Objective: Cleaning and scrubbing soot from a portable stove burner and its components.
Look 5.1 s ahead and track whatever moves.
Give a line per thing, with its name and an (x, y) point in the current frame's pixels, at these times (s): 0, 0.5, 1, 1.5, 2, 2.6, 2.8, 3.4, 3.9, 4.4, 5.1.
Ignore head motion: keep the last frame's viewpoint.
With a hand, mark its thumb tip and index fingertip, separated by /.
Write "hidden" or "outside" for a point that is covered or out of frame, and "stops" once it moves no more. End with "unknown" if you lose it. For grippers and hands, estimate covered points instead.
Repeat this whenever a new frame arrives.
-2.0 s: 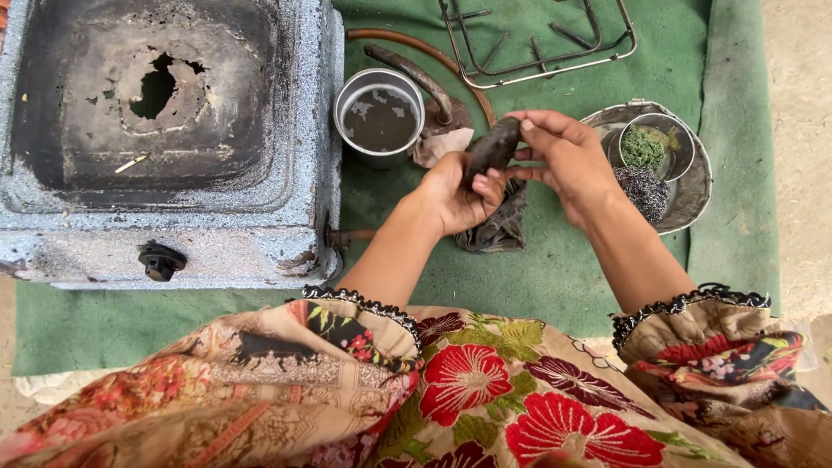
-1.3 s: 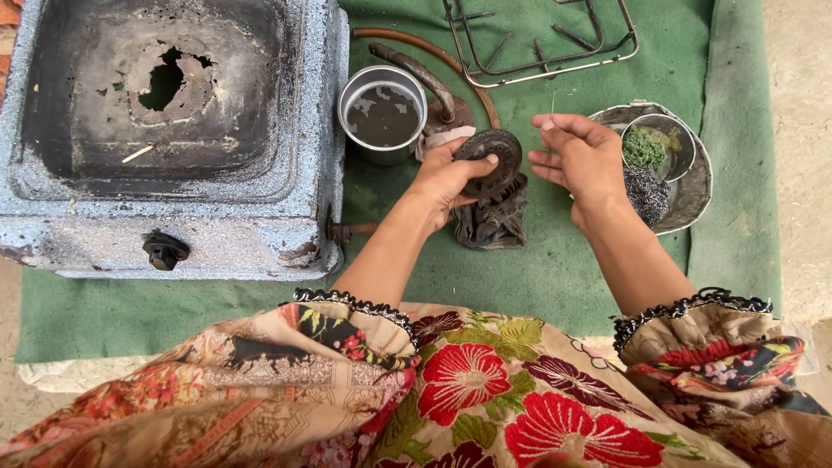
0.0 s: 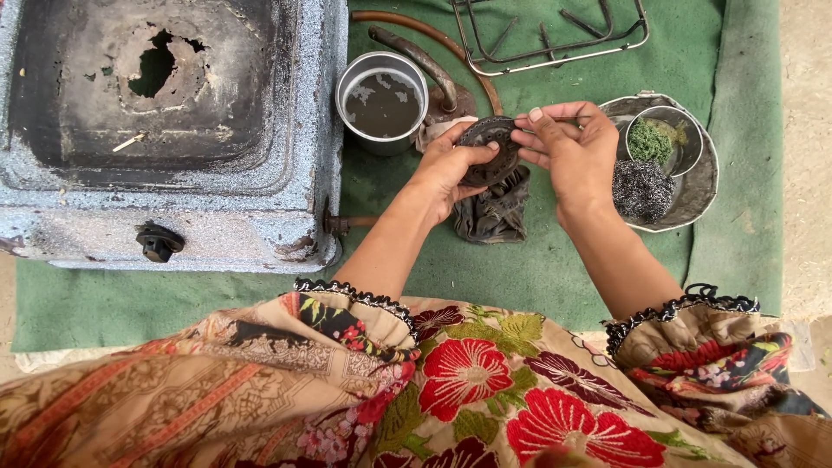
round black burner cap: (489, 149) (489, 152) (491, 153) (491, 156) (493, 156) (490, 156) (490, 154) (490, 156) (490, 157) (487, 159) (448, 162)
dark sooty rag: (493, 211) (493, 211) (493, 211) (493, 211) (493, 211) (493, 211) (493, 211) (493, 211) (493, 211) (493, 211) (490, 189)
thin metal needle: (543, 118) (519, 117) (519, 118) (521, 118) (538, 115) (539, 118) (541, 117) (540, 118) (544, 118) (552, 121) hidden
left hand: (495, 148)/(492, 128) (497, 149)/(491, 132) (498, 149)/(491, 135) (497, 151)/(493, 138) (493, 155)/(495, 140) (498, 161)/(493, 136) (497, 161)/(493, 136) (497, 161)/(495, 137) (497, 161)/(497, 138) (492, 161)/(477, 151) (451, 158)/(446, 144)
right hand: (537, 112)/(545, 114) (531, 111)/(543, 110) (529, 111)/(543, 109) (530, 111)/(544, 109) (549, 108)/(562, 106) (534, 114)/(545, 111) (536, 114)/(547, 111) (531, 114)/(543, 112) (535, 113)/(546, 112) (545, 115)/(551, 118) (500, 160)/(514, 167)

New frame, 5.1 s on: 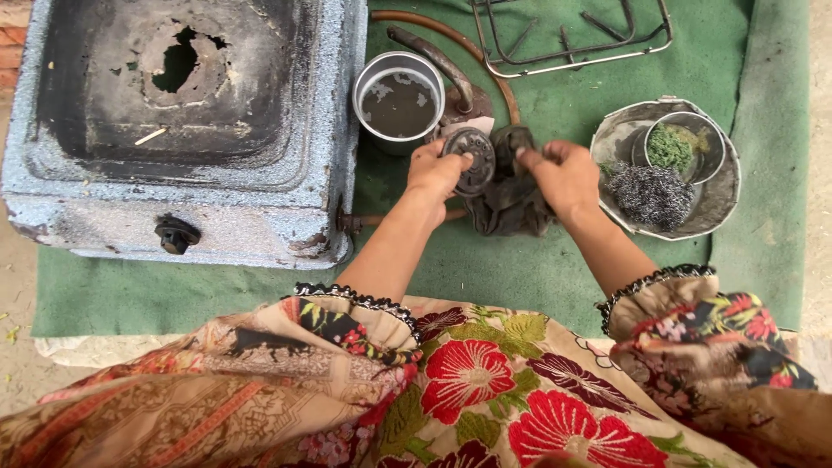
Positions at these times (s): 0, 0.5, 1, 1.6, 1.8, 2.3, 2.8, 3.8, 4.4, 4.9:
round black burner cap: (468, 161) (502, 127) (495, 131) (520, 112) (516, 113) (515, 117) (515, 123) (526, 126) (528, 146) (521, 136)
dark sooty rag: (510, 189) (518, 158) (510, 161) (513, 195) (517, 187) (527, 169) (524, 172) (525, 183) (532, 189) (535, 178)
left hand: (471, 157)/(466, 143) (499, 142)/(498, 108) (492, 154)/(493, 120) (517, 119)/(518, 88) (516, 116)/(515, 85) (516, 124)/(516, 95) (508, 136)/(519, 106) (524, 142)/(532, 115) (537, 146)/(514, 125) (521, 142)/(520, 116)
right hand: (520, 160)/(534, 167) (528, 123)/(531, 122) (517, 137)/(519, 130) (531, 165)/(541, 161) (546, 142)/(559, 137) (561, 111)/(567, 105) (551, 116)/(555, 109) (549, 155)/(542, 146) (571, 130)/(568, 127) (575, 123)/(576, 121)

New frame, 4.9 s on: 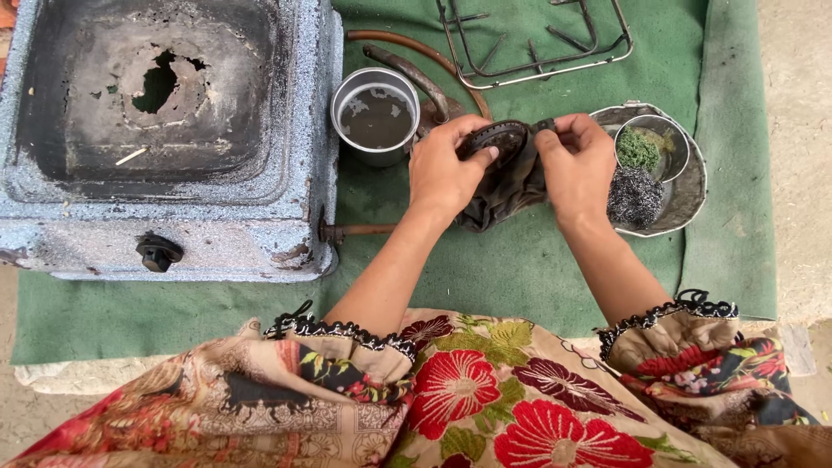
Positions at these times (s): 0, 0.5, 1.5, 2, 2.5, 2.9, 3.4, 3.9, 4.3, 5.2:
round black burner cap: (494, 147) (482, 142) (490, 136) (491, 146) (487, 142) (483, 150) (482, 165) (471, 160) stops
dark sooty rag: (508, 186) (494, 189) (499, 195) (503, 189) (497, 189) (489, 201) (495, 188) (503, 183) (483, 197) (492, 193)
left hand: (494, 153)/(492, 128) (482, 151)/(482, 128) (495, 139)/(488, 122) (501, 155)/(494, 136) (497, 149)/(491, 127) (490, 150)/(482, 134) (476, 118)/(466, 142) (475, 119)/(454, 137) (460, 121)/(467, 139) (477, 116)/(461, 133)
right hand: (543, 133)/(545, 131) (519, 135)/(523, 122) (523, 153)/(522, 150) (523, 138)/(525, 136) (522, 130)/(526, 121) (522, 144)/(522, 143) (509, 144)/(499, 138) (518, 132)/(513, 123) (493, 143)/(490, 128) (497, 149)/(494, 151)

